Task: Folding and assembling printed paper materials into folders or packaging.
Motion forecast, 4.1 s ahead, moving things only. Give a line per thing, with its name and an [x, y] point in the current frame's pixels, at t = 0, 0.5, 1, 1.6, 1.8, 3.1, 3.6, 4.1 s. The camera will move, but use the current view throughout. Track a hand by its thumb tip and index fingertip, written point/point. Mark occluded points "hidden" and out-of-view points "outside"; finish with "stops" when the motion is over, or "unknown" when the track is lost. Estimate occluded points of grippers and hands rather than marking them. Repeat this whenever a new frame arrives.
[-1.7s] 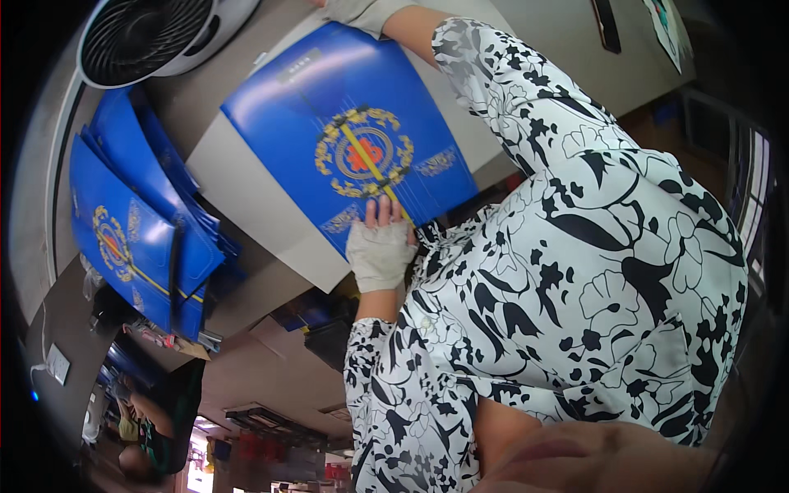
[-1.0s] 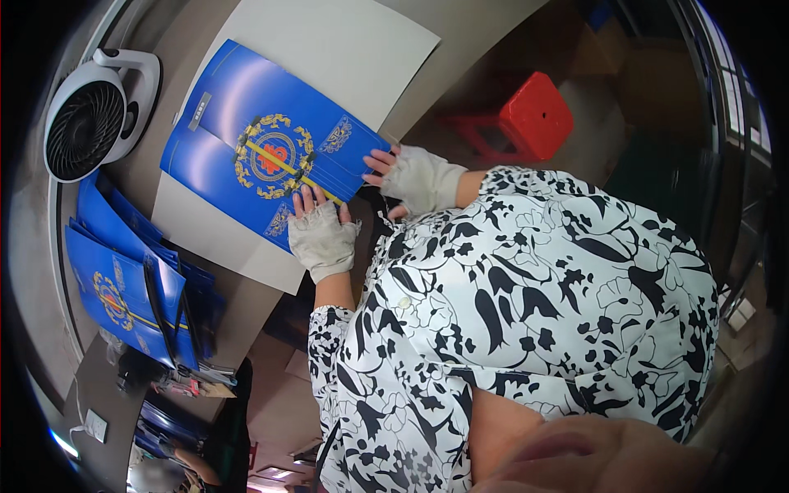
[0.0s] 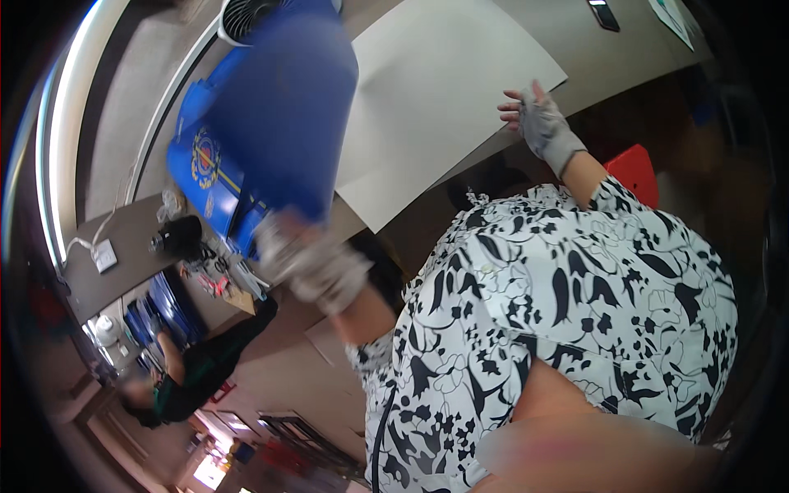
blue folder with gold emblem: [286, 117] [192, 135] [199, 163] stops
blue folder with gold emblem: [432, 105] [432, 105] [432, 105] [428, 98] [430, 101] [388, 105] [408, 92] [407, 87]
left hand: [303, 201]/[298, 188] [228, 193]/[220, 187] [357, 198]/[337, 202] [385, 172]/[339, 156] [423, 157]/[371, 126] [333, 115]/[306, 104] [418, 154]/[394, 134] [430, 149]/[395, 130]
right hand: [528, 80]/[496, 92] [500, 95]/[506, 71] [487, 108]/[497, 75] [493, 117]/[506, 86] [485, 115]/[496, 85] [396, 139]/[400, 130] [416, 125]/[419, 120] [416, 122]/[416, 114]

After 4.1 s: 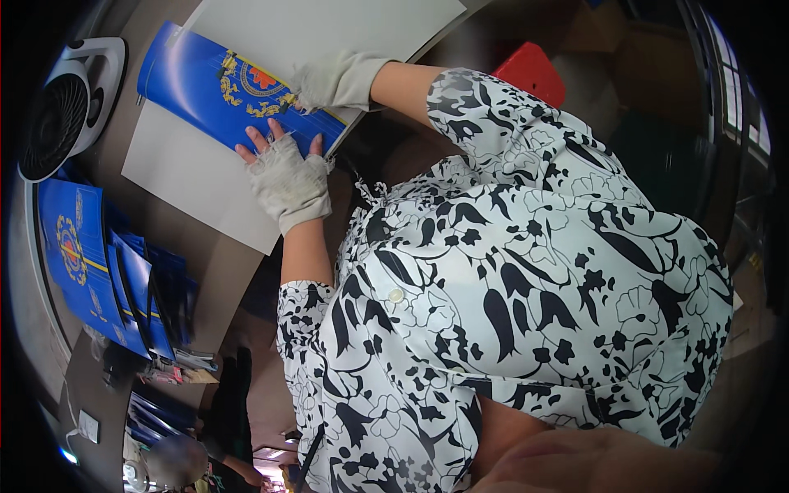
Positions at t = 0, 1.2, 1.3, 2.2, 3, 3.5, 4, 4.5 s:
blue folder with gold emblem: [284, 64] [296, 53] [302, 50] [279, 114] [265, 119] [303, 87] [255, 128] [274, 102]
left hand: [316, 139]/[271, 123] [325, 139]/[282, 108] [299, 140]/[250, 121] [171, 165]/[133, 204] [151, 190]/[107, 226] [299, 174]/[257, 157] [137, 173]/[107, 189] [207, 251]/[190, 279]
right hand: [297, 107]/[296, 96] [304, 115]/[294, 75] [309, 110]/[302, 69] [301, 190]/[281, 147] [293, 197]/[268, 160] [321, 158]/[306, 115] [289, 203]/[259, 163] outside

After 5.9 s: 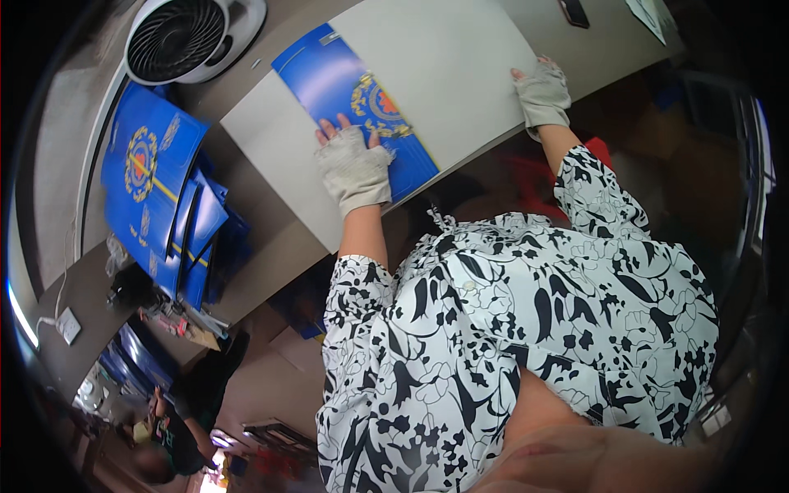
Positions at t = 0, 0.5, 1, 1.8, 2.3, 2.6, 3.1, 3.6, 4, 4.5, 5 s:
blue folder with gold emblem: [397, 99] [381, 107] [383, 95] [378, 91] [377, 86] [371, 87] [380, 94] [400, 92] [384, 85] [383, 59] [338, 91]
right hand: [515, 70]/[542, 57] [465, 111]/[462, 48] [424, 124]/[417, 70] [419, 130]/[406, 82] [422, 121]/[410, 76] [415, 123]/[402, 81] [442, 97]/[432, 58] outside outside [528, 179]/[546, 123] [494, 233]/[508, 196]

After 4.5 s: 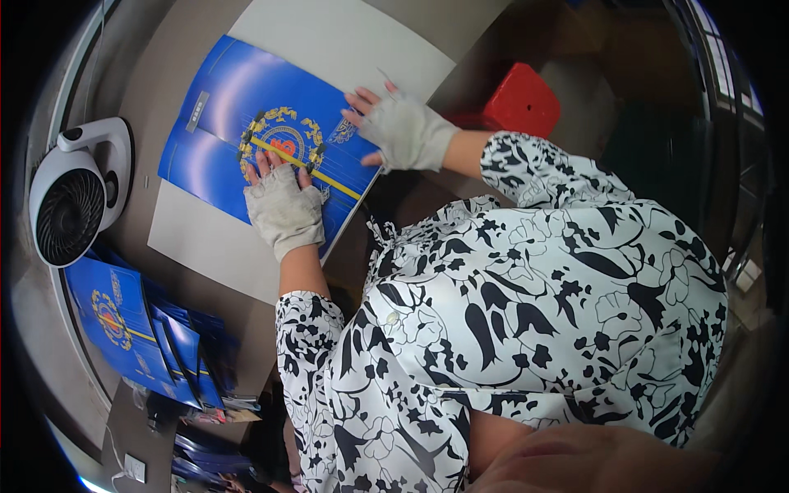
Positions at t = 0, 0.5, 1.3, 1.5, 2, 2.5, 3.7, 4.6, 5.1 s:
blue folder with gold emblem: [271, 139] [256, 181] [340, 120] [340, 120] [340, 120] [340, 120] [275, 220] [288, 184] [288, 169]
light blue stapler: [213, 326] [213, 326] [213, 326] [213, 326] [159, 413] [246, 329] [376, 195] [372, 176] [355, 211]
left hand: [300, 173]/[271, 154] [271, 217]/[241, 208] [255, 364]/[236, 371] [244, 384]/[231, 394] [185, 394]/[189, 405] [273, 319]/[255, 335] [346, 236]/[313, 208] [309, 236]/[286, 240] [324, 229]/[315, 223]
right hand: [368, 160]/[350, 112] [396, 214]/[394, 179] [447, 224]/[444, 216] [446, 219]/[443, 210] [431, 197]/[443, 192] [328, 252]/[338, 235] [389, 215]/[380, 200] [378, 197]/[383, 188] [371, 234]/[372, 214]

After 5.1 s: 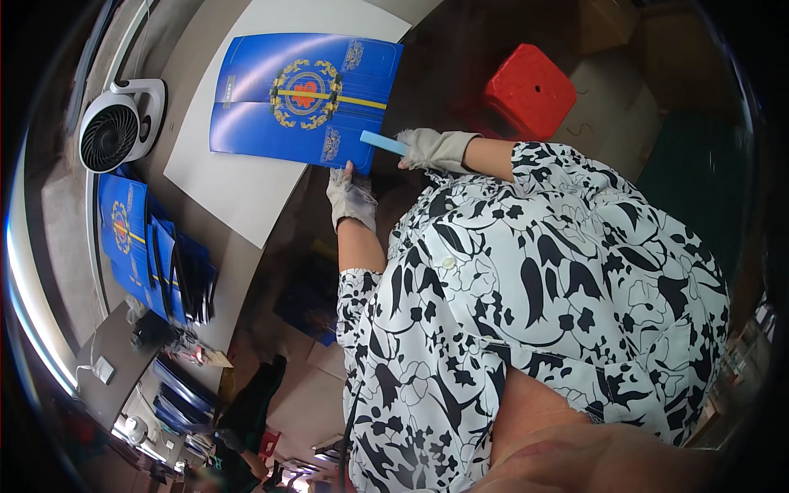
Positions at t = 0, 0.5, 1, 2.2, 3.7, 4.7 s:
blue folder with gold emblem: [304, 96] [305, 94] [288, 138] [281, 109] [327, 32] [292, 38]
light blue stapler: [386, 144] [382, 149] [413, 123] [385, 130] [384, 113] [334, 146]
left hand: [350, 160]/[338, 153] [351, 156]/[341, 149] [183, 198]/[178, 202] [338, 145]/[352, 146] [352, 148]/[361, 150] unknown
right hand: [398, 171]/[399, 150] [400, 172]/[401, 156] [404, 142]/[400, 138] [389, 162]/[394, 143] [388, 143]/[391, 133] [408, 173]/[413, 175]

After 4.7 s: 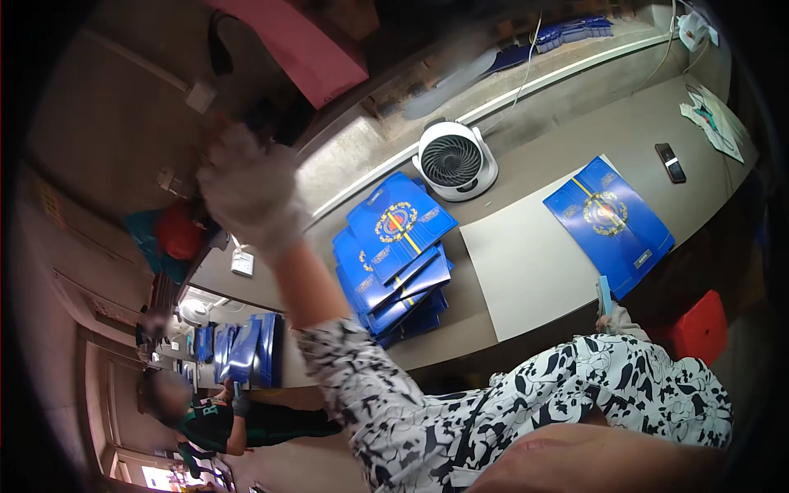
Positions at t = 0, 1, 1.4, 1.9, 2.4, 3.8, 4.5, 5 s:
blue folder with gold emblem: [397, 222] [628, 243] [582, 227] [559, 238] [571, 202] [599, 197] stops
blue folder with gold emblem: hidden [555, 215] [555, 215] [555, 215] [555, 215] [567, 251] [565, 258] [571, 258]
light blue stapler: [605, 297] [633, 241] [636, 256] [612, 260] [618, 217] [590, 262] [599, 272] [590, 272]
left hand: [267, 153]/[239, 138] [568, 323]/[573, 308] [548, 277]/[549, 255] [570, 282]/[568, 261] [572, 281]/[566, 272] [581, 278]/[575, 270] [568, 303]/[568, 273] [572, 306]/[575, 282]
right hand: [640, 325]/[640, 328] [630, 247]/[625, 248] [631, 264]/[626, 264] [606, 273]/[603, 270] [607, 228]/[609, 225] [588, 283]/[590, 273] [599, 291]/[602, 282] [593, 291]/[597, 282]

